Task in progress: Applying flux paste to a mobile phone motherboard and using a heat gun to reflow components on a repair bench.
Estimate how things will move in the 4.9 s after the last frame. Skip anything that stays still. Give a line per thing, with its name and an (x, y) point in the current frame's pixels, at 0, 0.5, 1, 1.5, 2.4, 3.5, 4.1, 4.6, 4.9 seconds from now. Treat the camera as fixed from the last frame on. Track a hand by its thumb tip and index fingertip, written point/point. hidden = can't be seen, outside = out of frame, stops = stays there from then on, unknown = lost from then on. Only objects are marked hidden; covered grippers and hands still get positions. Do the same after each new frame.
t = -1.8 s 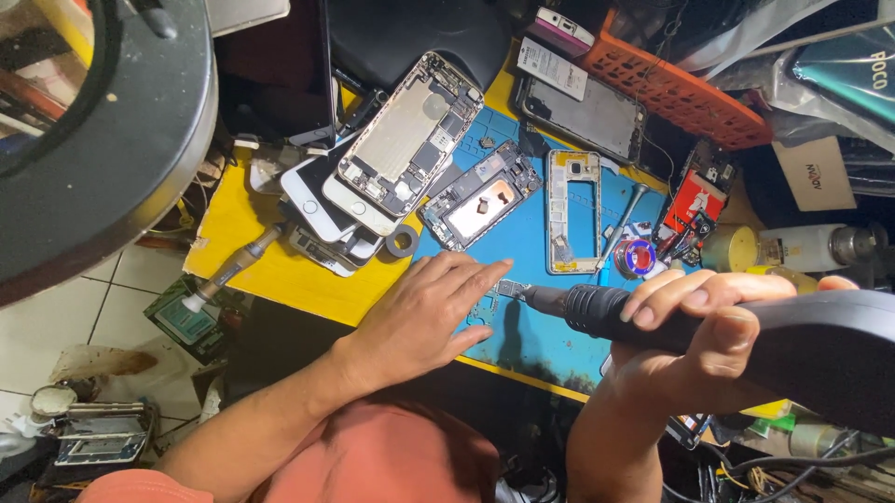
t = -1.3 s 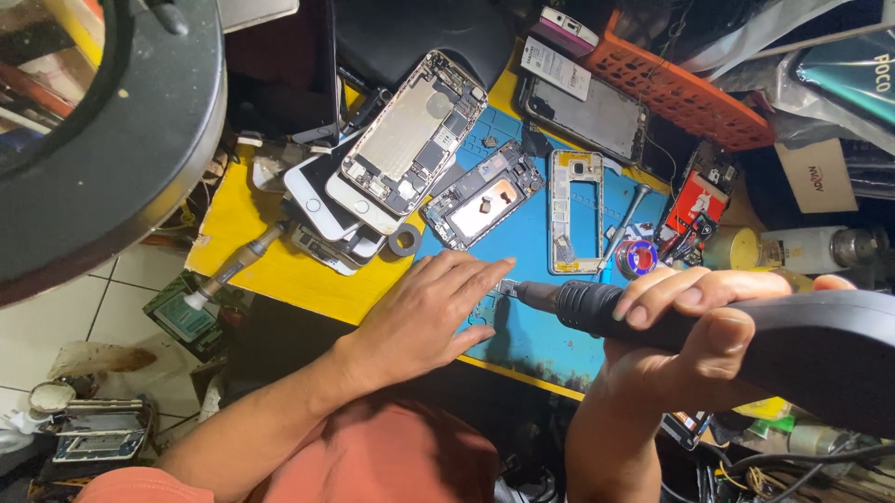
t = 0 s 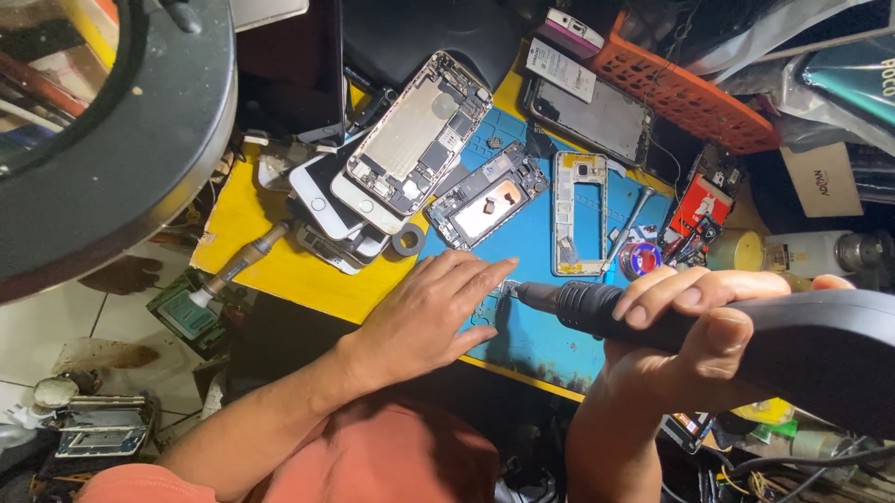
black heat gun: (751, 337) (750, 333) (749, 337) (749, 334) (746, 333) (758, 337) (765, 338) (798, 345) (777, 339)
right hand: (733, 307)/(815, 275) (737, 306)/(813, 275) (727, 310)/(807, 275) (725, 305)/(809, 276) (719, 309)/(808, 273) (746, 310)/(818, 281) (711, 301)/(801, 266) (738, 306)/(696, 310) (696, 295)/(663, 316)

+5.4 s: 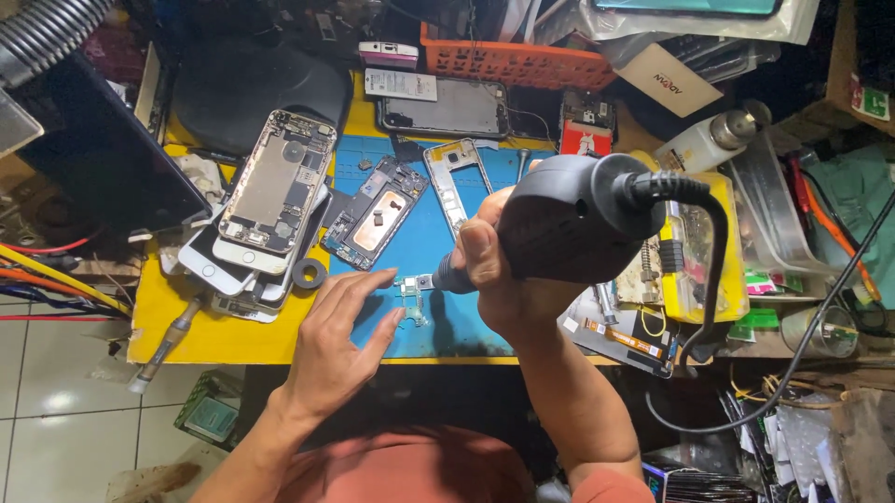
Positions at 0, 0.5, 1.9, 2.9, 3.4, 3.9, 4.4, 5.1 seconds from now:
left hand: (399, 312)/(393, 273) (410, 323)/(400, 269) (412, 324)/(391, 259) (406, 316)/(388, 257) (405, 309)/(388, 255) (404, 309)/(386, 255) (412, 332)/(390, 260) (409, 326)/(400, 259)
right hand: (469, 220)/(490, 217) (467, 221)/(490, 198) (507, 230)/(572, 170) (513, 217)/(573, 161) (515, 213)/(576, 156) (511, 212)/(575, 151) (514, 216)/(578, 160) (535, 226)/(599, 168)

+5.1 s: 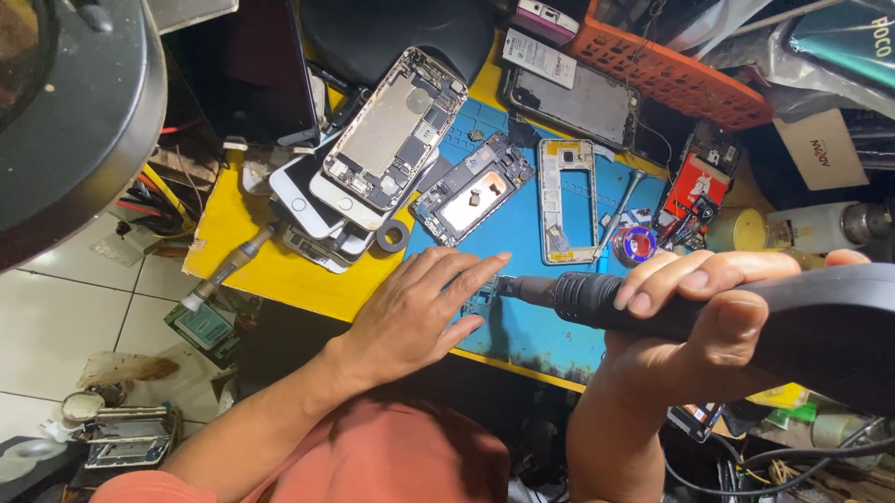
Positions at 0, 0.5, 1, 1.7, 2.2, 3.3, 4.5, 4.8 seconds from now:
black heat gun: (755, 317) (760, 332) (753, 338) (752, 337) (753, 329) (775, 335) (732, 299) (736, 302)
small teal phone motherboard: (487, 293) (493, 295) (493, 296) (489, 287) (489, 283) (502, 282) (479, 283) (480, 286)
left hand: (479, 322)/(504, 257) (475, 319)/(506, 264) (473, 317)/(507, 267) (474, 315)/(501, 258) (486, 304)/(505, 238) (502, 310)/(513, 244) (480, 316)/(487, 264) (480, 320)/(487, 276)
right hand: (745, 299)/(827, 254) (787, 322)/(860, 268) (779, 334)/(752, 299) (773, 333)/(845, 278) (756, 313)/(834, 266) (807, 322)/(791, 292) (743, 278)/(812, 245) (748, 280)/(816, 247)

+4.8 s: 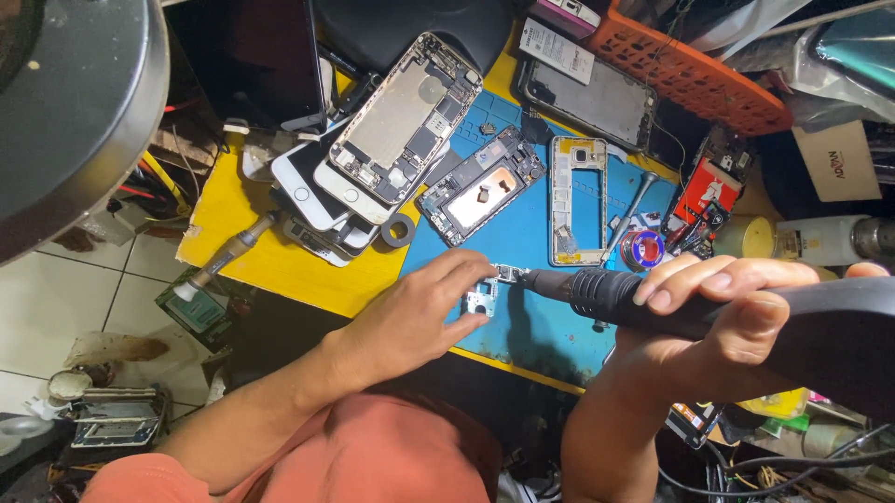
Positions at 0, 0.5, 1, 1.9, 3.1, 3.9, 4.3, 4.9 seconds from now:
black heat gun: (758, 319) (765, 323) (765, 323) (771, 353) (784, 356) stops
small teal phone motherboard: (487, 286) (497, 280) (498, 280) (496, 281) (508, 282) stops
left hand: (485, 321)/(495, 277) (480, 320)/(505, 258) (481, 322)/(513, 248) (494, 324)/(515, 237) (484, 312)/(532, 233) (498, 322)/(532, 223) (500, 327)/(542, 231) (491, 324)/(529, 232)
right hand: (773, 298)/(845, 266) (773, 304)/(849, 269) (783, 306)/(854, 271) (845, 366)/(774, 331) (837, 358)/(765, 329) (832, 349)/(763, 322) (841, 355)/(768, 324) (830, 349)/(762, 321)

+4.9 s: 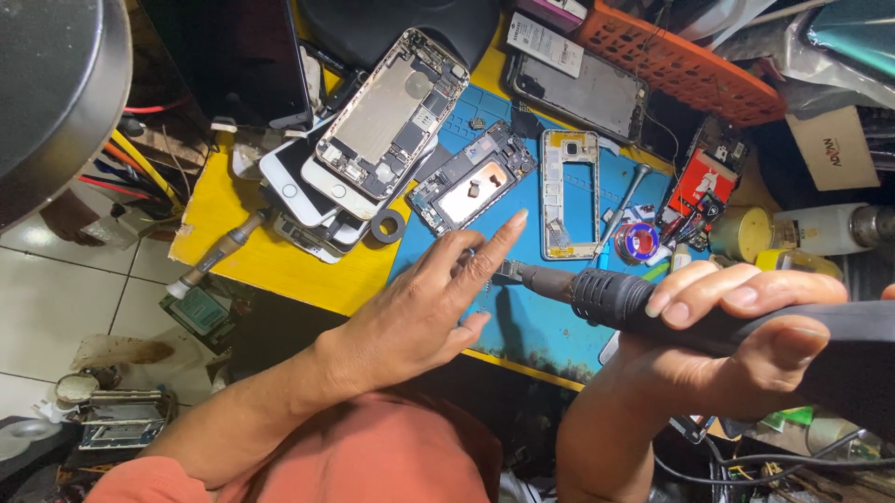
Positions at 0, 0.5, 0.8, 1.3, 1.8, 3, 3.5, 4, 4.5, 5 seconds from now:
black heat gun: (766, 338) (738, 322) (743, 324) (735, 332) (747, 326) (751, 326) (729, 317) (737, 342) (735, 355) (743, 329)
small teal phone motherboard: (498, 277) (473, 274) (471, 275) (470, 278) (471, 278) (477, 280) (473, 279) (474, 281) (477, 284) (482, 284)
left hand: (483, 318)/(516, 224) (467, 310)/(494, 224) (466, 309)/(496, 228) (469, 314)/(490, 224) (473, 316)/(490, 225) (478, 319)/(499, 234) (467, 319)/(488, 230) (468, 314)/(497, 236) (466, 314)/(499, 245) (481, 324)/(500, 240)
right hand: (812, 334)/(748, 308) (751, 313)/(805, 264) (770, 321)/(796, 269) (757, 326)/(750, 279) (756, 311)/(829, 271) (766, 312)/(837, 268) (716, 297)/(796, 260) (755, 336)/(822, 278) (753, 357)/(831, 301) (742, 310)/(825, 271)

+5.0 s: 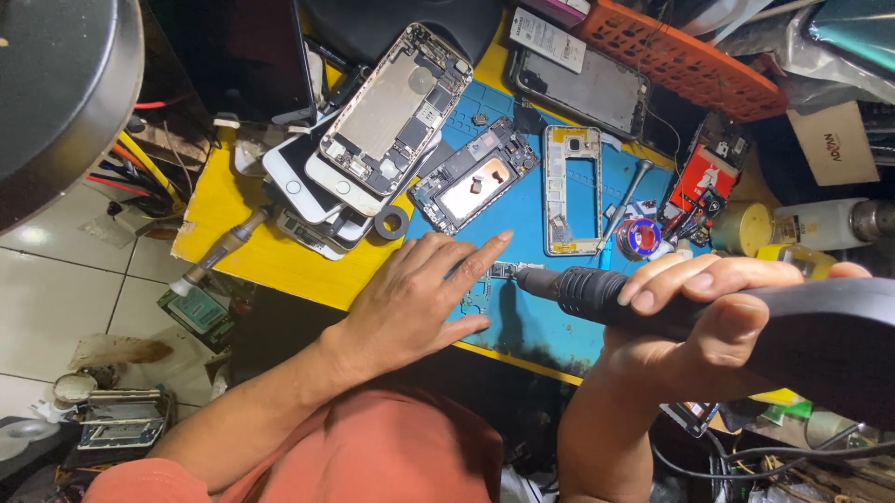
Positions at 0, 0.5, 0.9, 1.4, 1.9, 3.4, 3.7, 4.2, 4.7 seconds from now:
black heat gun: (750, 323) (754, 316) (751, 310) (750, 311) (742, 326) (758, 348) (781, 354) (793, 358) (762, 333)
small teal phone motherboard: (485, 281) (480, 282) (479, 282) (479, 282) (480, 278) (486, 277) (495, 276) (504, 277) (484, 273)
left hand: (484, 321)/(504, 237) (491, 317)/(497, 225) (491, 316)/(494, 220) (485, 317)/(500, 229) (477, 315)/(502, 231) (478, 312)/(512, 235) (494, 316)/(517, 228) (506, 316)/(523, 227) (482, 316)/(496, 224)
right hand: (749, 305)/(830, 265) (764, 300)/(842, 257) (759, 291)/(835, 255) (754, 297)/(832, 256) (732, 311)/(809, 268) (775, 337)/(820, 296) (826, 355)/(754, 319) (847, 362)/(772, 325) (785, 321)/(817, 276)

